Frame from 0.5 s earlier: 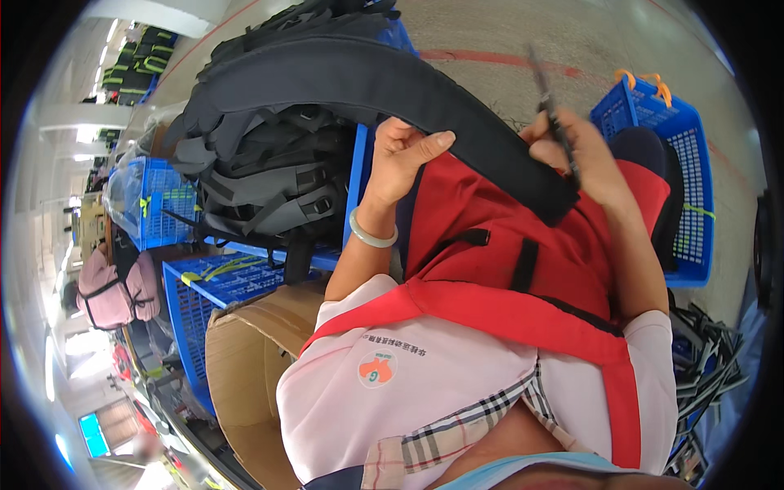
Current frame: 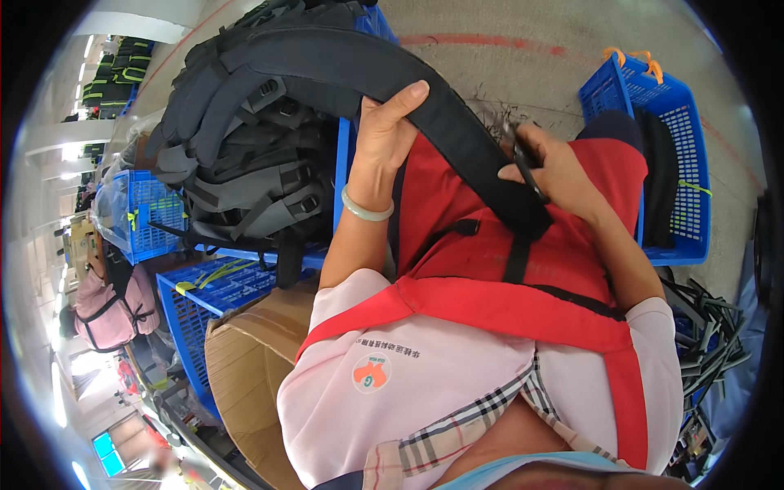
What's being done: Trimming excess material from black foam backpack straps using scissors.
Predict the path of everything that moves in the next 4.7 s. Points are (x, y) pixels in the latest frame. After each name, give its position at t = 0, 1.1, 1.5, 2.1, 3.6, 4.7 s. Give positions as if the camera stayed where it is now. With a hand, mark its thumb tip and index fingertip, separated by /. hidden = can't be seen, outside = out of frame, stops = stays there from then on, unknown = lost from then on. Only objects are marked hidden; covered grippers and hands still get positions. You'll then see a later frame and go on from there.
black padded backpack strap: (398, 76) (452, 62) (447, 50) (459, 53) (464, 55) (467, 33)
black-handled metal scissors: (518, 149) (522, 121) (523, 114) (524, 104) (530, 109) (543, 88)
left hand: (421, 88)/(415, 69) (479, 85)/(473, 66) (460, 57)/(453, 42) (468, 63)/(461, 45) (481, 66)/(474, 48) (487, 45)/(476, 24)
right hand: (503, 181)/(513, 157) (511, 155)/(523, 117) (515, 144)/(530, 121) (520, 169)/(533, 108) (521, 151)/(535, 118) (530, 128)/(549, 107)

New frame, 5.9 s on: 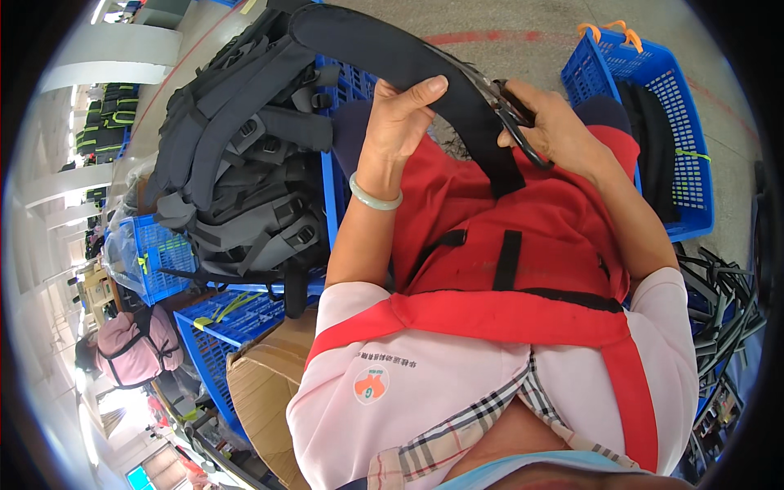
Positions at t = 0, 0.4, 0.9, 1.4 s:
black padded backpack strap: (426, 71) (424, 73) (428, 76) (448, 69)
left hand: (436, 82)/(435, 59) (432, 85)/(426, 67) (438, 89)/(434, 67) (462, 85)/(456, 65)
right hand: (493, 142)/(504, 108) (489, 142)/(501, 101) (492, 139)/(504, 114) (498, 125)/(514, 107)

